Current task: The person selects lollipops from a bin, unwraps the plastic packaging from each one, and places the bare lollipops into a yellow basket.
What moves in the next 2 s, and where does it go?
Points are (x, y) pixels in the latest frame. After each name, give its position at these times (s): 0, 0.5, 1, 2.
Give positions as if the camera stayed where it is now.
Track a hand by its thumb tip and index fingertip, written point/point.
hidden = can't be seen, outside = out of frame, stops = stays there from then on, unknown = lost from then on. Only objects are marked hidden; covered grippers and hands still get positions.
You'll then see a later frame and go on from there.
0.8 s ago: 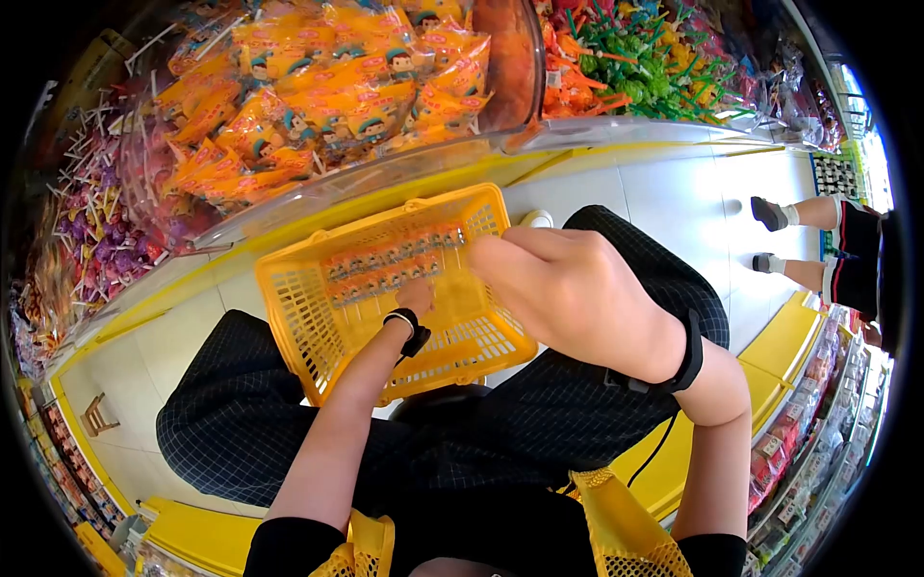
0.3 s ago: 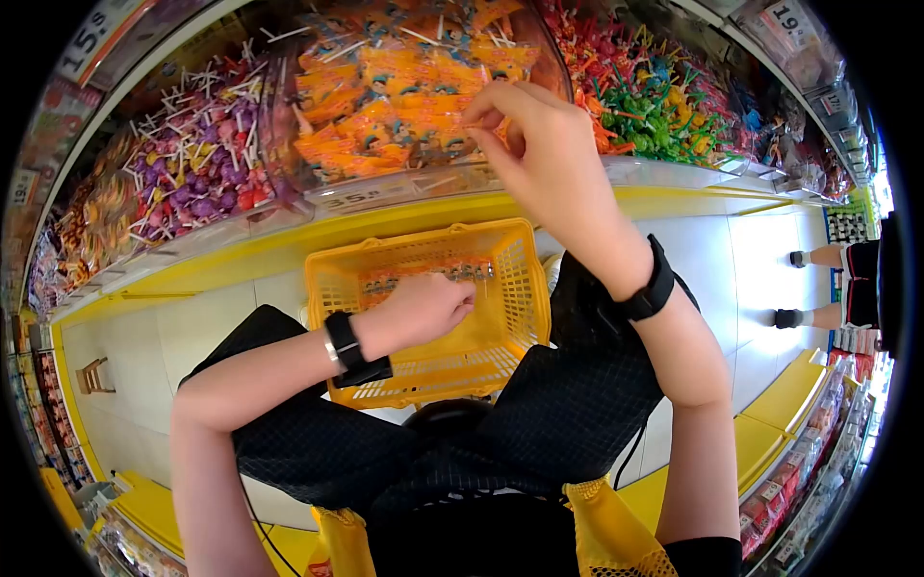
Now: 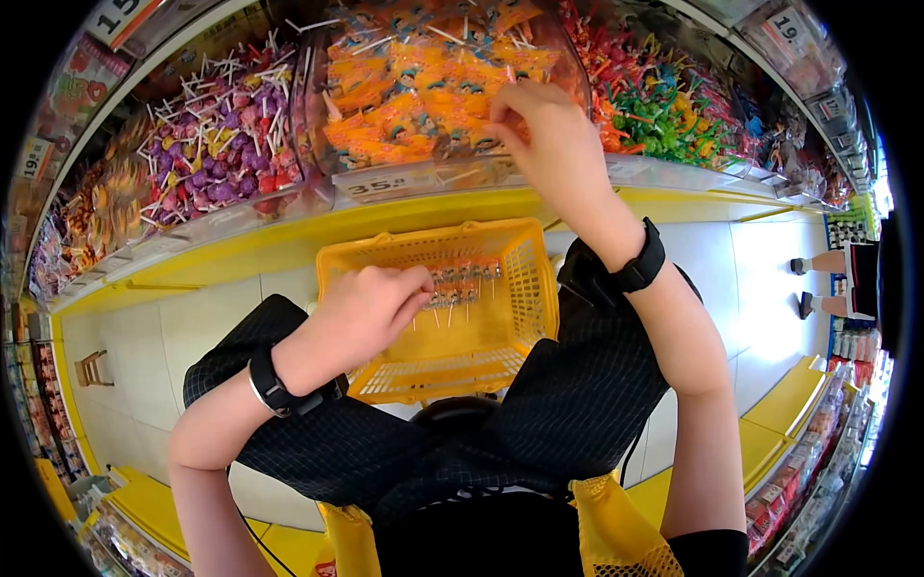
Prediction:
orange-wrapped cartoon lollipop: hidden (452, 208) (425, 207) (476, 260)
left hand: (419, 294)/(422, 287) (396, 205)/(404, 184) (405, 176)/(395, 174) (459, 252)/(461, 222)
right hand: (502, 119)/(506, 106) (462, 167)/(470, 157) (436, 210)/(434, 199) (502, 245)/(494, 227)

